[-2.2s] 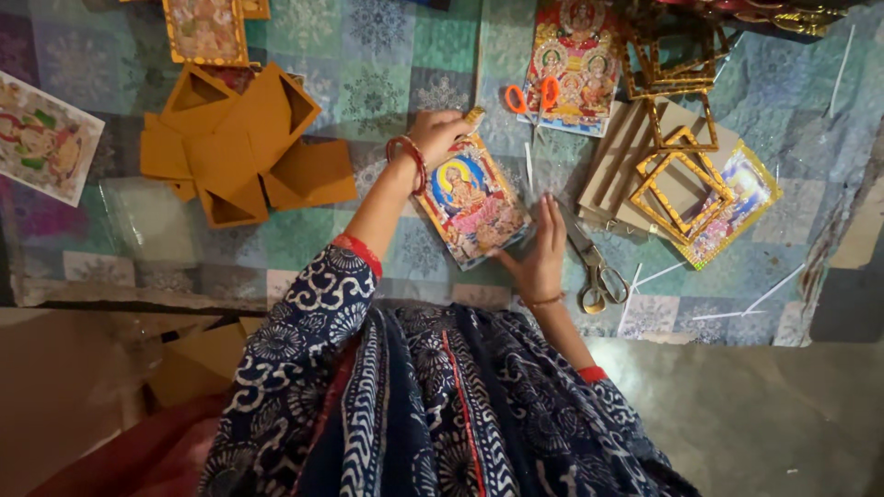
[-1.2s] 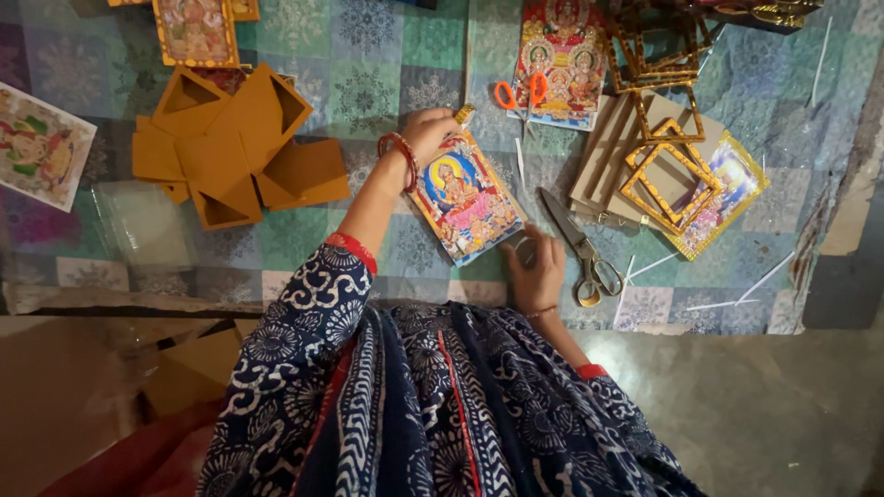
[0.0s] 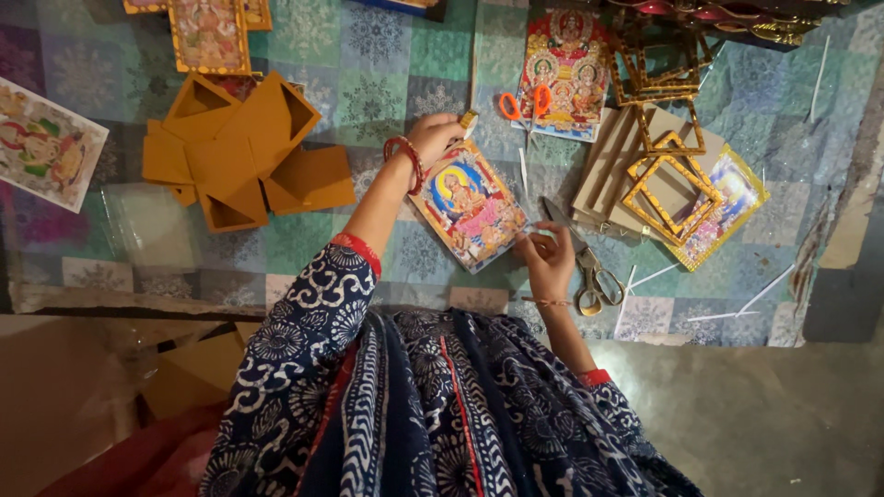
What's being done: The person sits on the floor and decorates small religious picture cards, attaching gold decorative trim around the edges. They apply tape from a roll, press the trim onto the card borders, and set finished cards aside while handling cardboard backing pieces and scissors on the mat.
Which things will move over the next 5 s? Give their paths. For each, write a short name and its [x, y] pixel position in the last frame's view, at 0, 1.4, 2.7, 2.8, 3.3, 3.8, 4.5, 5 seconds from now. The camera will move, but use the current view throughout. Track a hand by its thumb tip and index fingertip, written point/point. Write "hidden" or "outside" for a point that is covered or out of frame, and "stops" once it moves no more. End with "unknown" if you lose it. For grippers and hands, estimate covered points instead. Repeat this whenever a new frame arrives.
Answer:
roll of gold decorative tape: [468, 121] [470, 126] [467, 123] [469, 124] [462, 128] [455, 138] [450, 145] [447, 146]
left hand: [468, 124]/[474, 129] [466, 136]/[480, 115] [475, 128]/[474, 128] [476, 127]/[473, 132] [465, 129]/[465, 139] [457, 140]/[448, 146] [456, 148]/[443, 151] [455, 149]/[441, 150]
right hand: [522, 237]/[536, 228] [519, 228]/[541, 224] [446, 223]/[464, 157] [446, 224]/[464, 156] [447, 224]/[462, 148] [449, 223]/[463, 148] [455, 213]/[470, 130] [454, 218]/[464, 132]

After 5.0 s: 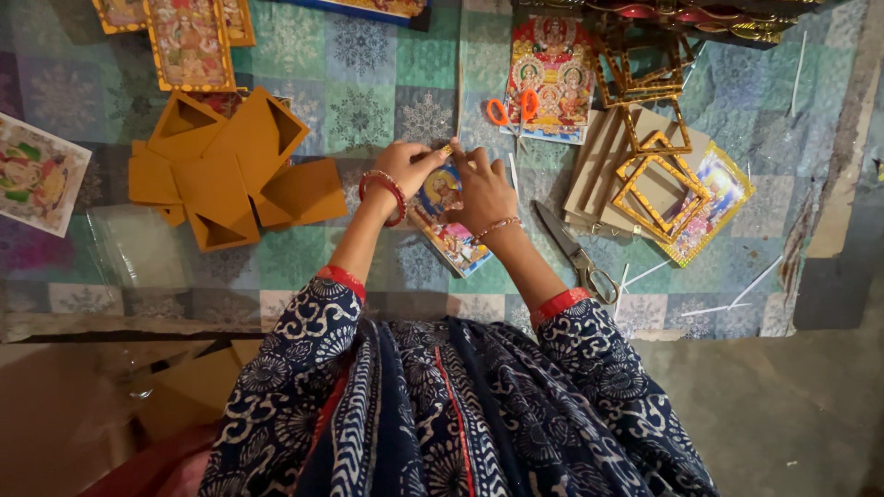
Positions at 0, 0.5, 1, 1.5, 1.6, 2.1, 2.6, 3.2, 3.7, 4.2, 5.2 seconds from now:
roll of gold decorative tape: [437, 153] [408, 172] [386, 196] [388, 198] [386, 197] [388, 201] [387, 203] [384, 205] [385, 195] [394, 177] [401, 165]
left hand: [445, 155]/[431, 157] [419, 169]/[412, 171] [397, 196]/[393, 199] [397, 197]/[399, 199] [397, 198]/[399, 199] [400, 202]/[398, 204] [399, 205]/[396, 205] [396, 203]/[396, 206] [394, 194]/[395, 192] [405, 178]/[406, 168] [403, 167]/[404, 155]
right hand: [447, 224]/[454, 139] [447, 225]/[453, 141] [448, 222]/[456, 140] [443, 259]/[462, 196] [442, 248]/[463, 187] [419, 208]/[438, 146] [417, 216]/[434, 154] [416, 220]/[435, 154] [415, 225]/[454, 146] [415, 225]/[448, 169] [414, 227]/[429, 169]

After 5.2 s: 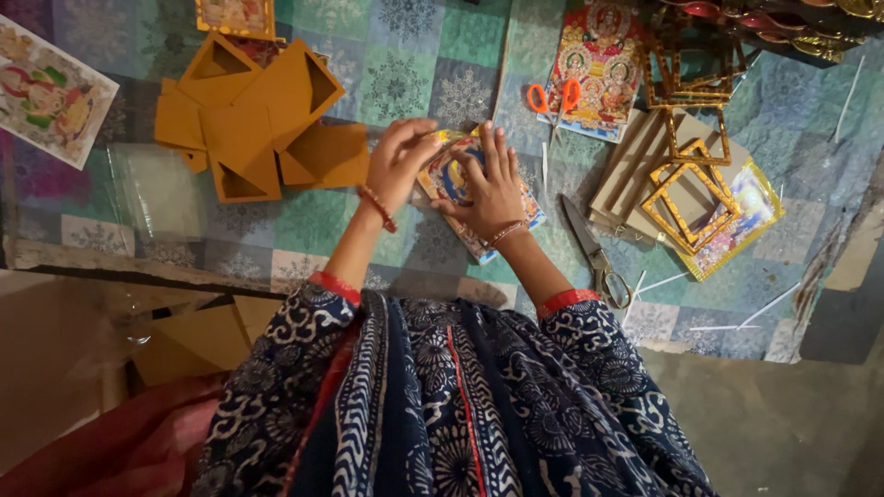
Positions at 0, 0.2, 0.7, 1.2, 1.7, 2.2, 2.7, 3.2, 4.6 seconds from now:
roll of gold decorative tape: [430, 141] [409, 161] [412, 177] [409, 182] [407, 183] [405, 185] [407, 187] [408, 191] [397, 206]
left hand: [432, 143]/[434, 131] [420, 162]/[421, 158] [423, 178]/[423, 172] [423, 187]/[420, 185] [419, 186]/[418, 180] [419, 186]/[416, 182] [422, 192]/[414, 189] [422, 194]/[415, 193] [402, 209]/[393, 209]
right hand: [433, 206]/[456, 149] [433, 208]/[466, 146] [454, 205]/[466, 126] [454, 193]/[484, 117] [448, 207]/[478, 137] unknown

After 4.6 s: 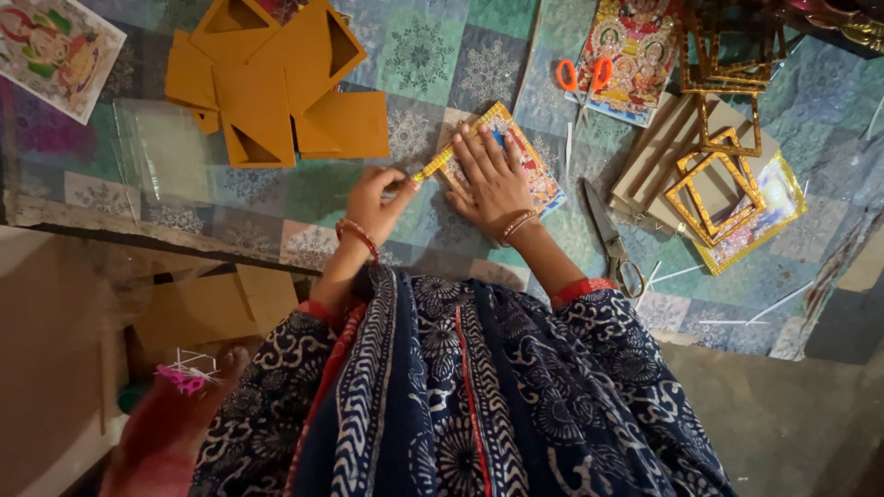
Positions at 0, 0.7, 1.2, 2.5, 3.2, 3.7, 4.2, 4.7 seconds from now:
left hand: [416, 186]/[406, 185] [419, 186]/[409, 187] [429, 161]/[421, 139] [486, 143]/[501, 109] [505, 217]/[530, 166] [514, 230]/[541, 180] [494, 196]/[514, 150] [482, 175]/[456, 114]
right hand: [447, 194]/[459, 135] [447, 198]/[444, 150] [563, 226]/[584, 203] [485, 252]/[555, 188] [491, 246]/[558, 186] [494, 246]/[564, 183] [518, 230]/[540, 191] [511, 237]/[548, 193]

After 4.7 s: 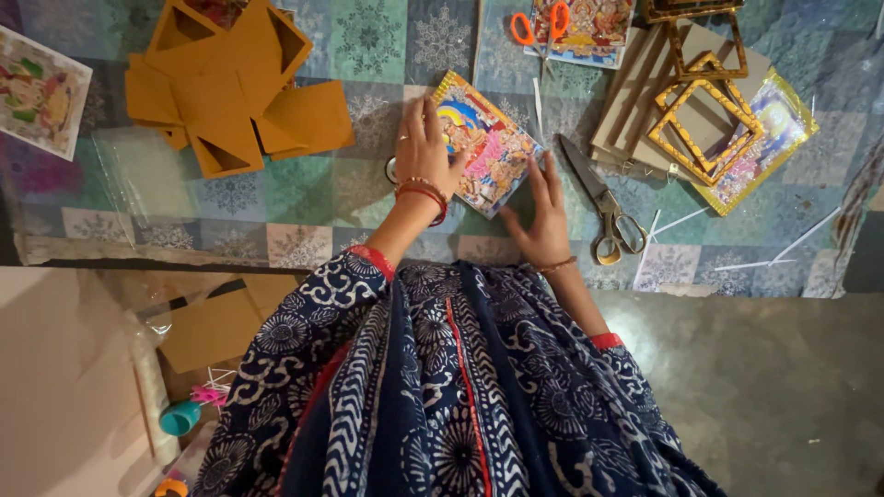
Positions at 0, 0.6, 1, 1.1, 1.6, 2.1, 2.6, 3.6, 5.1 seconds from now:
roll of gold decorative tape: [395, 171] [396, 165] [397, 161] [404, 176] [399, 176] [395, 176] [397, 162] [425, 127] [435, 112]
left hand: [464, 153]/[426, 95] [433, 148]/[407, 110] [412, 150]/[394, 141] [407, 154]/[391, 151] [402, 157]/[399, 166] [402, 151]/[406, 160] [403, 137]/[405, 149] [427, 98]/[435, 101] [435, 122]/[435, 126]
right hand: [502, 212]/[531, 159] [473, 225]/[521, 148] [432, 165]/[441, 111] [427, 158]/[440, 102] [427, 160]/[442, 103] [430, 167]/[429, 143] [432, 165]/[426, 150] [437, 176]/[452, 136] [515, 207]/[542, 166]

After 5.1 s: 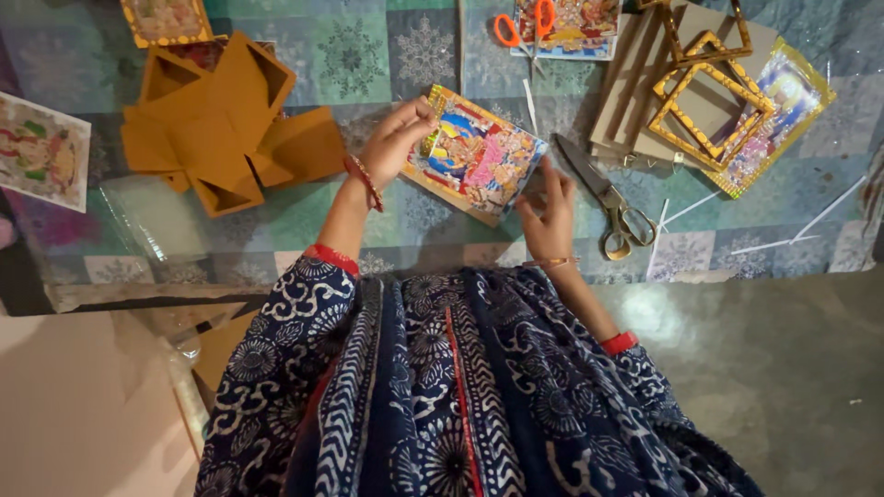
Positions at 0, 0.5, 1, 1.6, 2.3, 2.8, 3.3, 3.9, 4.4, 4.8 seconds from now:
colorful goddess picture card with backing: [478, 152] [470, 151] [470, 156] [466, 125] [467, 121] stops
roll of gold decorative tape: [425, 121] [420, 120] [426, 130] hidden hidden [424, 129] [420, 143] [406, 162] [406, 169] [397, 165]
left hand: [430, 125]/[431, 129] [425, 125]/[426, 128] [430, 129]/[430, 131] [419, 96]/[422, 102] [418, 104]/[422, 107] [423, 105]/[427, 109] [417, 118]/[424, 117] [408, 138]/[408, 138] [407, 149]/[403, 150] [396, 137]/[399, 138]
right hand: [521, 202]/[545, 157] [480, 219]/[530, 123] [482, 229]/[521, 144] [490, 198]/[508, 108] [472, 186]/[496, 125] [436, 179]/[446, 109] [447, 149]/[439, 111] [454, 118]/[439, 76] [455, 116]/[433, 73] [457, 114]/[444, 80]

